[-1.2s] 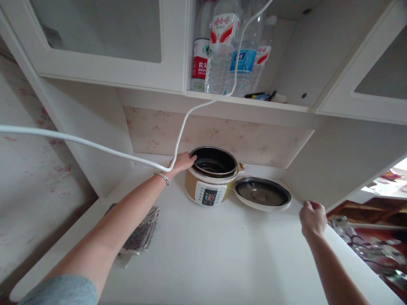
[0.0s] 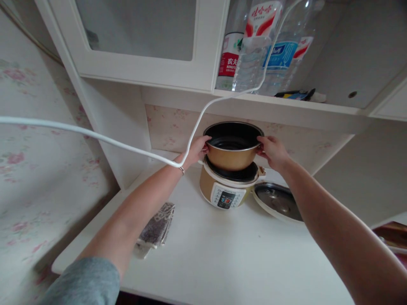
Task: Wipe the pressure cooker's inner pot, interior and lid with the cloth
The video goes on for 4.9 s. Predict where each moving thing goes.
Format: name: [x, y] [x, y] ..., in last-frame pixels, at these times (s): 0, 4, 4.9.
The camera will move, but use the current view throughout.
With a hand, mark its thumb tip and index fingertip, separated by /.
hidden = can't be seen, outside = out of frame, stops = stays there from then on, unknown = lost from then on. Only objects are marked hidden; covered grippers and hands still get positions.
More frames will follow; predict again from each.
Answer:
gold inner pot with black lining: [232, 147] [171, 200] [171, 198]
grey-brown patterned cloth: [156, 227] hidden [174, 206]
left hand: [212, 138]/[208, 141] [142, 191]/[142, 193] [143, 187]/[146, 188]

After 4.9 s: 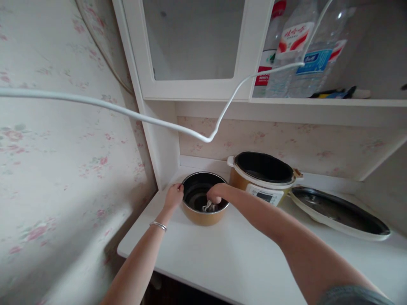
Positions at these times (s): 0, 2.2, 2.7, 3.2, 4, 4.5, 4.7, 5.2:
grey-brown patterned cloth: [209, 206] hidden [194, 191] hidden hidden [198, 181] [222, 173] [232, 197]

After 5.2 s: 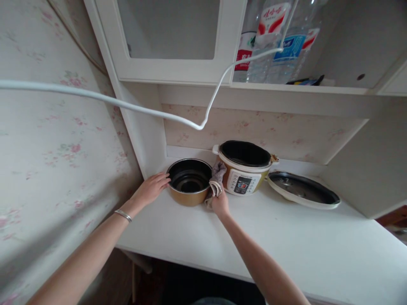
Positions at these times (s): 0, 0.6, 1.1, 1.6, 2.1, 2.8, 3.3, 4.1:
gold inner pot with black lining: [189, 182] [192, 174] [191, 174] [192, 176] [189, 171] [189, 173] [187, 175] [190, 173]
grey-brown patterned cloth: [216, 182] [214, 183] [211, 183] [214, 184] [205, 189] [207, 186] [209, 184] [209, 188]
left hand: [169, 184]/[172, 180] [192, 190]/[197, 182] [180, 183]/[183, 183] [186, 186]/[190, 178] [193, 186]/[196, 182] [180, 181]/[180, 181] [184, 181]/[188, 174] [189, 184]/[196, 175]
right hand: [214, 196]/[217, 177] [211, 195]/[217, 177] [208, 198]/[214, 179] [214, 193]/[217, 177] [205, 202]/[209, 184] [205, 198]/[210, 180] [209, 192]/[211, 178] [207, 197]/[212, 181]

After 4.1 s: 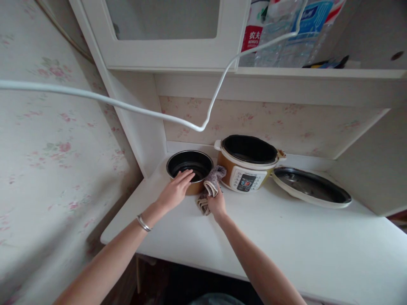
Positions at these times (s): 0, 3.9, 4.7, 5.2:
gold inner pot with black lining: [190, 171] [218, 168] stops
grey-brown patterned cloth: [211, 186] [267, 148] [257, 148] [250, 148]
left hand: [190, 184]/[196, 174] [273, 145]/[276, 142] unknown
right hand: [209, 196]/[214, 179] [272, 217]/[269, 220] stops

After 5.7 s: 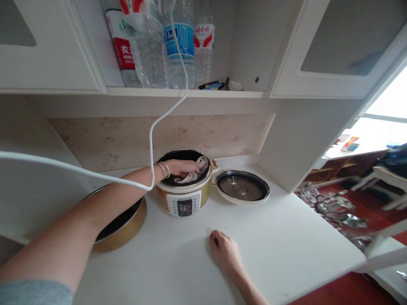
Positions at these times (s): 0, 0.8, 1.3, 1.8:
grey-brown patterned cloth: [194, 172] [193, 171] [194, 166] [175, 176]
left hand: [202, 169]/[200, 169] [186, 180]/[188, 179] [185, 168]/[185, 167] [174, 174]/[174, 172]

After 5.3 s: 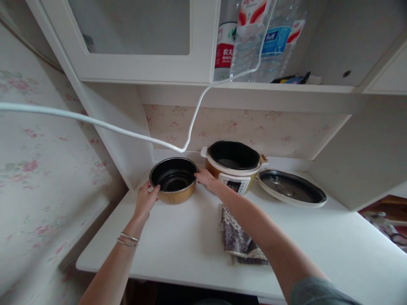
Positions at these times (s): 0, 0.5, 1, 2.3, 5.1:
gold inner pot with black lining: [174, 180] [170, 163] [224, 124] [235, 154] [235, 154]
left hand: [160, 184]/[156, 181] [150, 180]/[146, 171] unknown

